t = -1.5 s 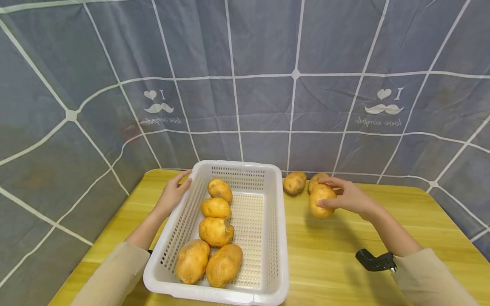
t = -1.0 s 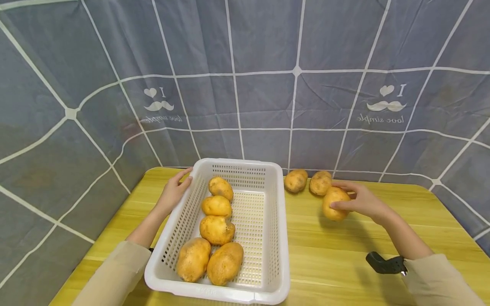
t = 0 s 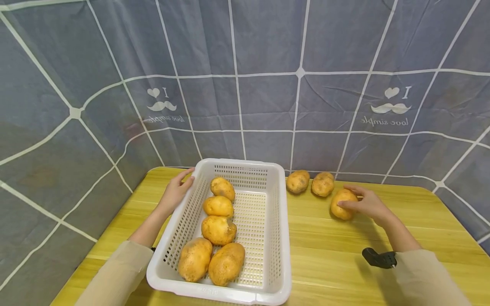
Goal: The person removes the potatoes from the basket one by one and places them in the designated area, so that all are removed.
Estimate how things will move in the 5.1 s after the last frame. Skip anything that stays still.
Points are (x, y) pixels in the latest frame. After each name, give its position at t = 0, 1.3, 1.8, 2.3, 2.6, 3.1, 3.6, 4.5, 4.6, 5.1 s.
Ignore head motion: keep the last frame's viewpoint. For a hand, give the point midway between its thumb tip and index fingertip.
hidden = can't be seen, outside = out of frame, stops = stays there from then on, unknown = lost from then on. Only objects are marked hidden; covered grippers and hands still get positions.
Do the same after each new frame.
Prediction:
yellow potato: (344, 205) (346, 190) stops
right hand: (340, 194) (346, 181) (345, 180) (345, 176) (342, 169) (319, 159) (289, 161) (252, 167) (249, 168) (237, 172)

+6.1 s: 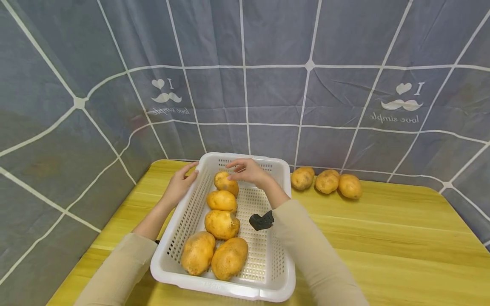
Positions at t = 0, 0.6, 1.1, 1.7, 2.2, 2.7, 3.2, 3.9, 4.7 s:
yellow potato: (226, 183) (224, 182) (224, 182) (224, 180) (224, 177) (229, 175) (236, 176) (245, 179) (262, 185)
right hand: (225, 173) (218, 179) (217, 181) (217, 178) (217, 172) (223, 170) (231, 171) (242, 173) (260, 178)

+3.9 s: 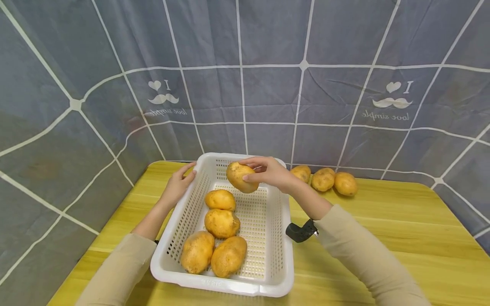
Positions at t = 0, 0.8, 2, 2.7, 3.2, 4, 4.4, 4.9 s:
yellow potato: (242, 177) (260, 182) (286, 184) (300, 186) (305, 191) (308, 200) stops
right hand: (239, 171) (257, 176) (287, 179) (301, 180) (307, 183) (309, 193) stops

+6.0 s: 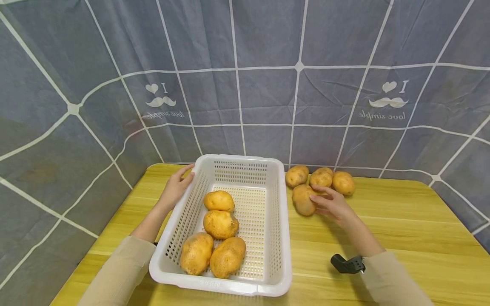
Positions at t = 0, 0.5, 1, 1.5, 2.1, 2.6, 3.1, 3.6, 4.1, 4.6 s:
right hand: (310, 192) (318, 185) (313, 181) (300, 180) (277, 176) (257, 177) (239, 178) (225, 183) (216, 189) (213, 192)

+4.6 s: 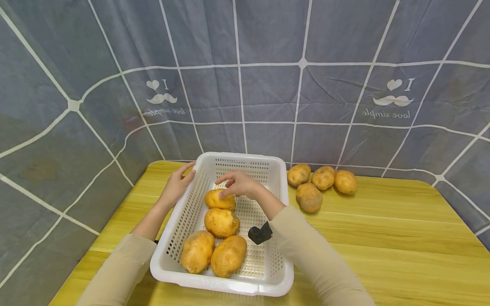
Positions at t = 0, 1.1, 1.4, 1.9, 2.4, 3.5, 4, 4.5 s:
yellow potato: (220, 200) (219, 200) (220, 199) (219, 194) (219, 188) (247, 179) (262, 180) (286, 179)
right hand: (214, 190) (213, 197) (213, 197) (212, 190) (215, 181) (246, 171) (263, 172) (288, 173)

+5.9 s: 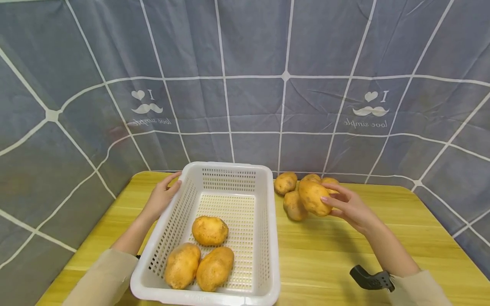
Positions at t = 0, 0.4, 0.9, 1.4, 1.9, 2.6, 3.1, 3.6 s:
yellow potato: (315, 198) (322, 202) (324, 207) stops
right hand: (319, 193) (326, 197) (329, 201) (330, 204) (328, 206) (324, 204) (325, 204) (333, 194)

